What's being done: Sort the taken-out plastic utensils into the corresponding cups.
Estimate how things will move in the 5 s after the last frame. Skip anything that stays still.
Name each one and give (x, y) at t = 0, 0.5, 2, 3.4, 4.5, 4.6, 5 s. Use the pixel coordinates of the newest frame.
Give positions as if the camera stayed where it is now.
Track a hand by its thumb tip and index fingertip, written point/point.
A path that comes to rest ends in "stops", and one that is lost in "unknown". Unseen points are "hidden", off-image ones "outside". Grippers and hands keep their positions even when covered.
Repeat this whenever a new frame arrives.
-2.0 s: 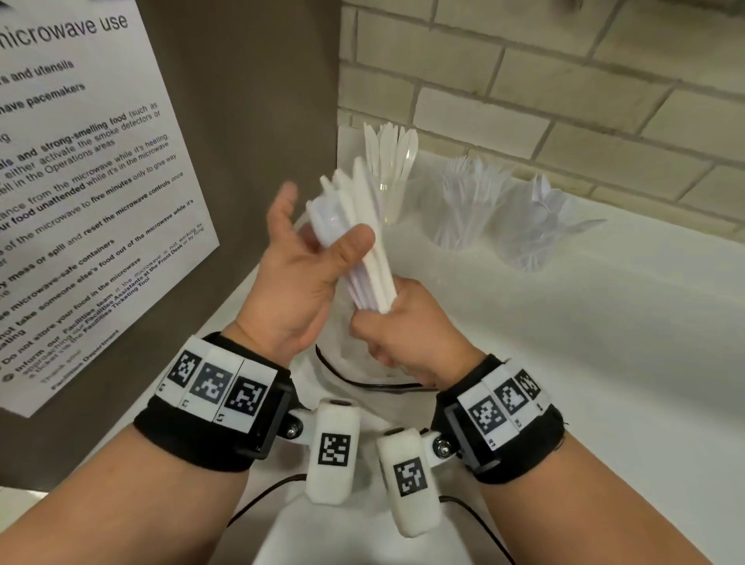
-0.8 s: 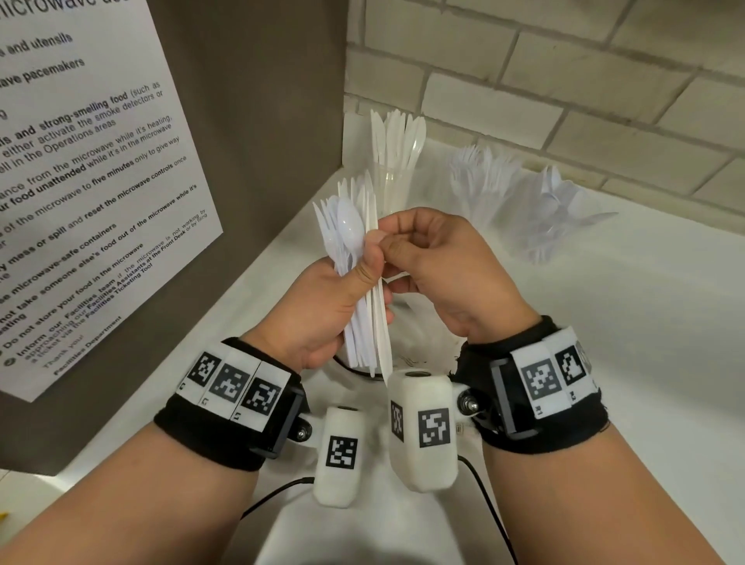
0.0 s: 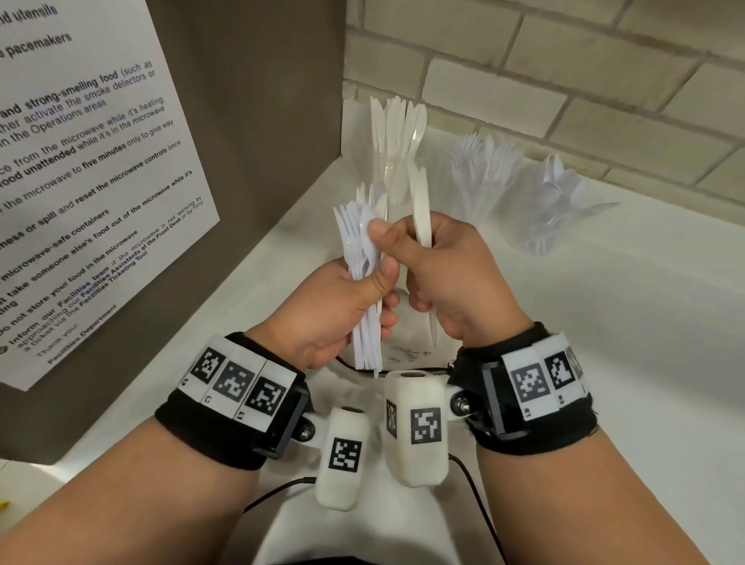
bunch of white plastic spoons: (363, 284) (355, 288) (360, 308) (339, 285) (343, 286) (341, 286) (353, 287)
bunch of white plastic knives: (425, 250) (433, 230) (428, 262) (436, 246) (392, 147) stops
white plastic fork: (357, 282) (350, 288) (348, 304) (332, 287) hidden hidden hidden
left hand: (397, 256)/(403, 280) (384, 251)/(394, 273) (395, 289)/(409, 290) (362, 265)/(385, 270) (380, 268)/(360, 290) (378, 266)/(360, 287) (395, 265)/(387, 280)
right hand: (376, 218)/(385, 243) (384, 208)/(392, 224) (391, 220)/(388, 235) (441, 185)/(426, 201) (394, 94)/(406, 94) (398, 89)/(409, 84) (356, 227)/(366, 208)

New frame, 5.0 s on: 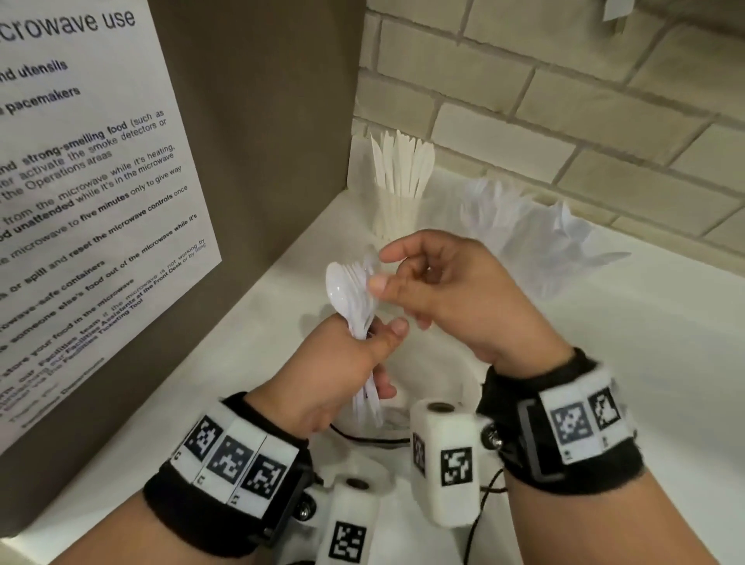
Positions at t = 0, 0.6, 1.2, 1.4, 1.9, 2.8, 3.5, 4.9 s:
bunch of white plastic spoons: (361, 340) (378, 338) (382, 347) (381, 345) (394, 347) (387, 341) (406, 321) (657, 235)
white plastic fork: hidden (399, 337) (444, 317) (451, 320) (472, 304) (489, 294) (480, 222) hidden
left hand: (406, 319)/(397, 334) (409, 323)/(413, 298) (406, 317)/(423, 331) (400, 320)/(425, 335) (422, 344)/(426, 321) (413, 326)/(418, 343) (422, 316)/(432, 324) (444, 481)/(467, 365)
right hand: (369, 283)/(379, 262) (403, 304)/(391, 292) (408, 289)/(406, 292) (417, 288)/(417, 282) (447, 278)/(429, 270) (456, 252)/(464, 240) (521, 178)/(523, 160) (715, 189)/(722, 176)

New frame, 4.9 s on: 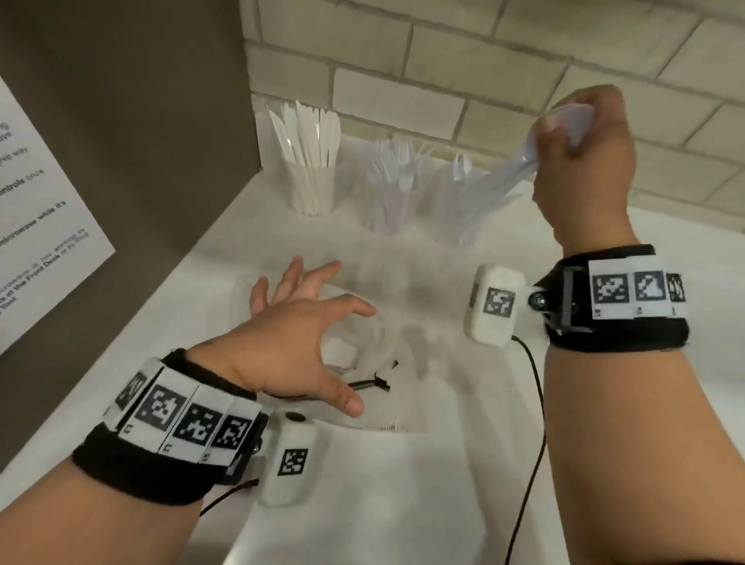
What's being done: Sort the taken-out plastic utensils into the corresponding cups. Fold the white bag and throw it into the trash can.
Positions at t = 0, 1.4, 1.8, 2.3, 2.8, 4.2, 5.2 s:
bunch of white plastic spoons: (518, 165) (452, 195) stops
translucent white bag with black zipper: (343, 350) (342, 299) (337, 268) (349, 279) (343, 276) (340, 255) (359, 301)
left hand: (364, 415)/(380, 311) (323, 268)/(304, 282) (277, 241)/(291, 256) (283, 238)/(313, 257) (305, 298)/(313, 277) (239, 259)/(267, 236) (346, 346)/(331, 275)
right hand: (554, 117)/(558, 104) (419, 181)/(447, 160) (365, 264)/(357, 260) (425, 234)/(416, 228) (420, 263)/(420, 253) (447, 243)/(422, 241) (404, 269)/(401, 199)

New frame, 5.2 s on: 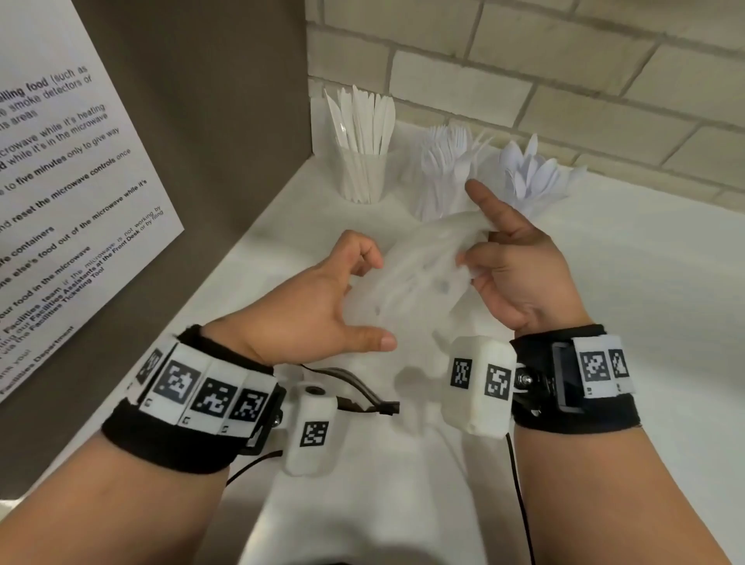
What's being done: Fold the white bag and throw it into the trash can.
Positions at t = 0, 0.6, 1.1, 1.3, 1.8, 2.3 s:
translucent white bag with black zipper: (410, 291) (386, 285) (383, 262) (381, 246) (369, 238) (365, 271)
left hand: (399, 336)/(388, 263) (386, 291)/(396, 265) (371, 278)/(385, 260) (380, 262)/(355, 271) (368, 231)/(351, 265) (351, 226)/(331, 244)
right hand: (460, 262)/(462, 188) (368, 317)/(380, 273) (396, 276)/(393, 258) (388, 284)/(390, 255) (378, 265)/(389, 231) (377, 270)/(392, 239)

